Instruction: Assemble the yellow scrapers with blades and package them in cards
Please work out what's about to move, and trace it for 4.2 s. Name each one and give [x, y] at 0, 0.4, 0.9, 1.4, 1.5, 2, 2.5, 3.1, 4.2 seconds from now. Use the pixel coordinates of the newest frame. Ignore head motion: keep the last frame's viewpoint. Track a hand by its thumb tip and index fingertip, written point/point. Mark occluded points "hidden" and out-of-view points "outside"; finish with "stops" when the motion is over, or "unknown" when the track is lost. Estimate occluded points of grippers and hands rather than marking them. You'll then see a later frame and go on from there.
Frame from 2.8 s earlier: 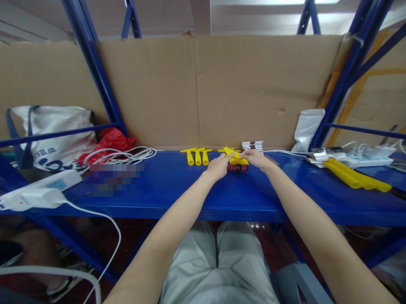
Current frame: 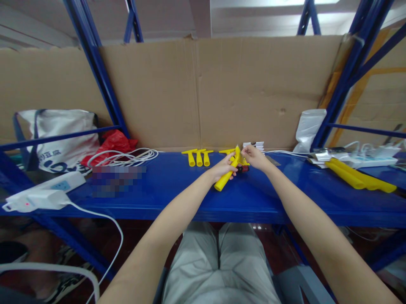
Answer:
yellow T-shaped scraper: [228, 172] [227, 172] [227, 172] [225, 167] [223, 167] [222, 166] [222, 165] [222, 167] [225, 171]
red and black screwdriver: [242, 169] [242, 169] [242, 169] [242, 169] [242, 169] [236, 168] [236, 156] [262, 146] [266, 144]
left hand: [237, 171]/[236, 151] [238, 172]/[236, 153] [239, 169]/[236, 150] [232, 162]/[224, 148] [228, 161]/[219, 149] [226, 160]/[217, 149] [226, 159]/[217, 148] [227, 160]/[218, 149] [235, 166]/[232, 154]
right hand: [242, 153]/[242, 153] [240, 154]/[241, 155] [239, 150]/[241, 149] [239, 157]/[240, 154] [240, 162]/[241, 162] [242, 170]/[242, 169] [243, 146]/[249, 151] [276, 131]/[279, 138] [286, 130]/[286, 138]

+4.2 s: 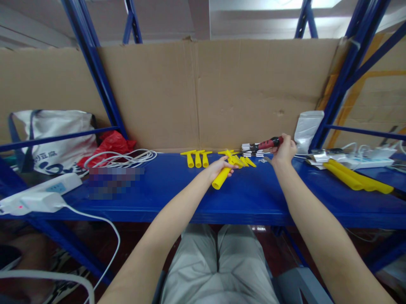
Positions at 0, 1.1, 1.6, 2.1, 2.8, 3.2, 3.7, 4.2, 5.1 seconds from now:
red and black screwdriver: [265, 145] [267, 145] [265, 143] [260, 141] [249, 141] [252, 144] stops
left hand: [234, 168]/[231, 155] [234, 168]/[232, 155] [233, 168]/[231, 155] [229, 165]/[225, 152] [222, 163]/[216, 150] stops
right hand: [284, 131]/[285, 140] [286, 132]/[286, 139] [284, 129]/[284, 137] [274, 132]/[272, 132] [262, 132]/[262, 138] [262, 132]/[264, 139] [266, 131]/[265, 140] [265, 132]/[263, 140] [268, 131]/[265, 137]

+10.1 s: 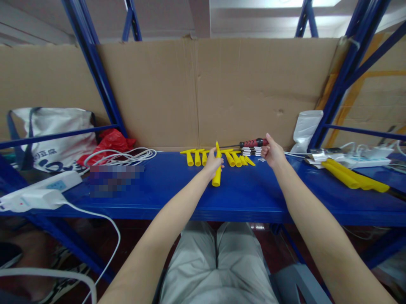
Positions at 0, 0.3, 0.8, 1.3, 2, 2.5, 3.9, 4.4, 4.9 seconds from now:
red and black screwdriver: [252, 144] [250, 146] [250, 144] [252, 143] [251, 153] [242, 159] [241, 169] stops
left hand: [222, 162]/[217, 147] [221, 161]/[215, 147] [221, 161]/[216, 146] [222, 162]/[217, 148] [222, 160]/[217, 145] [223, 160]/[218, 145] [222, 163]/[218, 154] [223, 162]/[220, 156] [224, 161]/[221, 156]
right hand: [265, 130]/[268, 143] [262, 138]/[264, 145] [265, 137]/[261, 142] [265, 131]/[265, 141] [262, 138]/[267, 144] [249, 152]/[251, 154] [249, 165]/[249, 171] [257, 160]/[255, 163] [260, 150]/[261, 145]

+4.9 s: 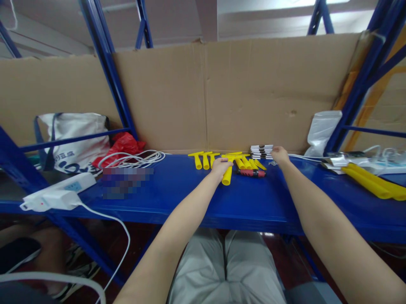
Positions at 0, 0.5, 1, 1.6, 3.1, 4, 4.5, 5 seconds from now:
yellow T-shaped scraper: [228, 171] [229, 172] [230, 172] [230, 172] [225, 171] [215, 160] [215, 159] [238, 167]
black and white packaging card: [262, 147] [259, 148] [260, 148] [260, 151] [254, 141] [243, 152] [230, 157] [229, 156]
left hand: [233, 164]/[230, 159] [235, 165]/[231, 158] [235, 164]/[232, 158] [235, 165]/[232, 158] [229, 162]/[224, 157] [210, 153]/[203, 153] [217, 152]/[213, 151] [229, 154]/[227, 151]
right hand: [271, 153]/[271, 148] [260, 148]/[266, 141] [264, 151]/[270, 150] [263, 151]/[267, 148] [256, 141]/[266, 137] [253, 151]/[254, 151] [240, 154]/[243, 155] [240, 153]/[242, 154]

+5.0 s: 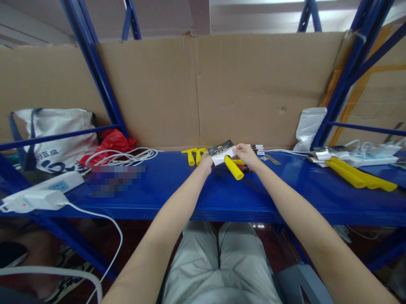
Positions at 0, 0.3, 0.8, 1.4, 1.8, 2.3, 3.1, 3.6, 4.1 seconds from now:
yellow T-shaped scraper: [230, 163] [231, 166] [236, 165] [236, 166] [236, 166] [238, 168] [234, 162] [245, 160] [253, 153]
black and white packaging card: [221, 152] [222, 151] [226, 146] [224, 151] [222, 153] [219, 153] [222, 146] [237, 138] [248, 130]
left hand: [221, 150]/[219, 147] [223, 150]/[221, 147] [213, 139]/[218, 145] [217, 154]/[212, 146] [217, 154]/[210, 146] [214, 153]/[208, 147] [214, 146]/[211, 144] [229, 171]/[231, 162] [230, 173]/[232, 165]
right hand: [231, 149]/[234, 150] [232, 147]/[234, 149] [238, 143]/[238, 146] [234, 151]/[232, 146] [229, 153]/[230, 148] [226, 161]/[224, 158] [228, 161]/[220, 153] [240, 154]/[234, 146] [248, 147]/[243, 137]

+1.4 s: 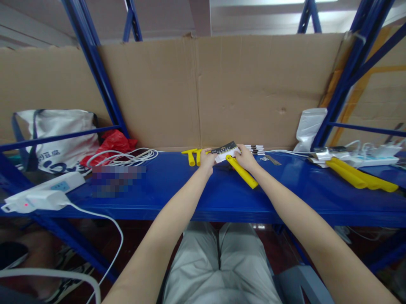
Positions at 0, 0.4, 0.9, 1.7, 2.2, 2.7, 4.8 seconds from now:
yellow T-shaped scraper: [237, 166] [236, 166] [238, 168] [235, 163] [245, 160] [253, 154] hidden
black and white packaging card: [224, 152] [223, 154] [220, 154] [222, 146] [238, 139] [248, 131] hidden
left hand: [217, 154]/[212, 147] [217, 154]/[211, 146] [215, 154]/[208, 147] [215, 146]/[211, 145] [229, 171]/[231, 162] [230, 173]/[232, 166] [231, 172]/[231, 165]
right hand: [235, 152]/[232, 147] [229, 154]/[230, 148] [226, 161]/[225, 158] [228, 161]/[220, 154] [241, 154]/[234, 146] [248, 148]/[243, 138] unknown

